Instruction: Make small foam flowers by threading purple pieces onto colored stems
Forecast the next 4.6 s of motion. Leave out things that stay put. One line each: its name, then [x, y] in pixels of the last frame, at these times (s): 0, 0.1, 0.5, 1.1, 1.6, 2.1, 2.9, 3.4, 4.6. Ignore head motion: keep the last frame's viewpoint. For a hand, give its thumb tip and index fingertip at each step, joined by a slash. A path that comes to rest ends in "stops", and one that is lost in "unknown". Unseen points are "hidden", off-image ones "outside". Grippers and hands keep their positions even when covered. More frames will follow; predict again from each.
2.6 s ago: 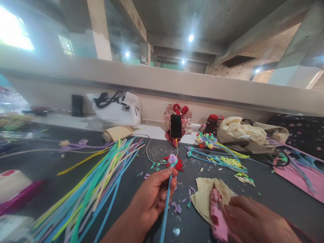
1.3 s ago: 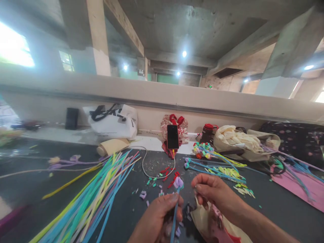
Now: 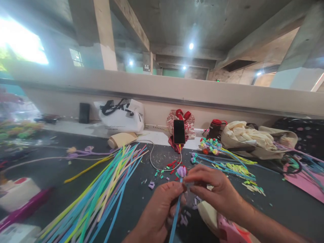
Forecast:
left hand: [186, 184]/[184, 197] [185, 182]/[184, 200] [182, 181]/[182, 197] [184, 184]/[184, 199] [186, 183]/[187, 200] [188, 187]/[186, 204] [189, 190]/[191, 197] [188, 189]/[193, 198] [186, 188]/[190, 196]
right hand: [193, 187]/[187, 185] [193, 190]/[186, 178] [209, 159]/[207, 164] [189, 191]/[185, 187] [193, 182]/[193, 187] [192, 192]/[189, 196] [199, 183]/[199, 191] [196, 185]/[197, 192] [197, 177]/[198, 185]

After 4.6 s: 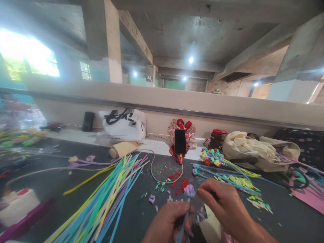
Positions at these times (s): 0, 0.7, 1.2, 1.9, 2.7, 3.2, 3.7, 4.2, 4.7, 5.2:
blue stem with purple flower: [187, 209] [184, 203] [187, 204] [177, 199] [160, 200] [148, 205] [138, 200] [140, 197] [150, 200] [148, 200]
left hand: [189, 204]/[193, 213] [186, 198]/[190, 209] [187, 200]/[187, 210] [180, 191]/[182, 201] [162, 183]/[165, 186] [157, 183]/[153, 191] [150, 176]/[152, 182] [151, 175]/[152, 182] [158, 182]/[160, 182] [156, 181]/[157, 184]
right hand: [200, 191]/[201, 200] [203, 206]/[202, 210] [201, 213]/[188, 203] unknown

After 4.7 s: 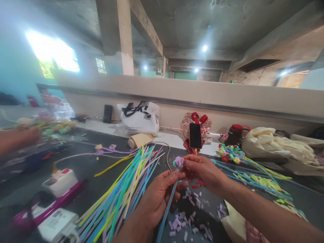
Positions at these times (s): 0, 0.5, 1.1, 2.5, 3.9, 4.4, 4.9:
blue stem with purple flower: [173, 190] [171, 190] [169, 188] [162, 181] [167, 183] stops
left hand: [181, 174]/[182, 174] [178, 173]/[179, 176] [175, 171]/[178, 173] [167, 166]/[168, 165] [173, 169]/[173, 169] stops
right hand: [185, 162]/[181, 165] [190, 157]/[184, 158] [208, 160]/[205, 162] [226, 173]/[220, 169] [218, 165]/[215, 171] [235, 149]/[228, 152] [248, 123]/[241, 125]

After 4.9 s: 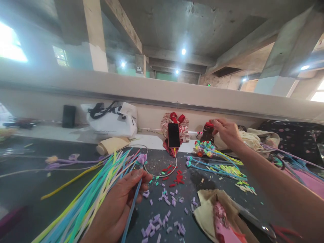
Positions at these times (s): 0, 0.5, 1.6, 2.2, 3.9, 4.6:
blue stem with purple flower: [138, 188] [137, 188] [129, 197] [120, 195] hidden [134, 196]
left hand: [146, 173]/[146, 175] [144, 171]/[145, 174] [141, 173]/[140, 180] [134, 168]/[134, 168] unknown
right hand: [214, 121]/[210, 123] [207, 106]/[202, 113] [208, 142]/[207, 144] [173, 170]/[168, 170] [194, 147]/[191, 149] [166, 193]/[163, 195]

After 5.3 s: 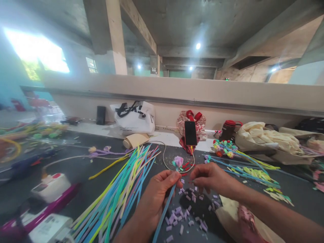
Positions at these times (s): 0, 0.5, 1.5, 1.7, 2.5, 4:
blue stem with purple flower: [173, 190] [175, 189] [175, 190] [172, 189] [173, 187] [193, 207]
left hand: [178, 173]/[179, 182] [181, 175]/[181, 182] [180, 175]/[180, 187] [178, 176]/[179, 182] [177, 172]/[180, 177] [199, 194]/[200, 203]
right hand: [194, 184]/[191, 184] [189, 181]/[187, 182] [185, 181]/[184, 183] [183, 178]/[181, 182] [187, 174]/[185, 177] [245, 201]/[233, 204]

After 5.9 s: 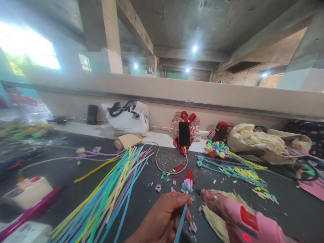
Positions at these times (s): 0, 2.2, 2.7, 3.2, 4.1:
pink hot glue gun: [243, 219] hidden [243, 242] stops

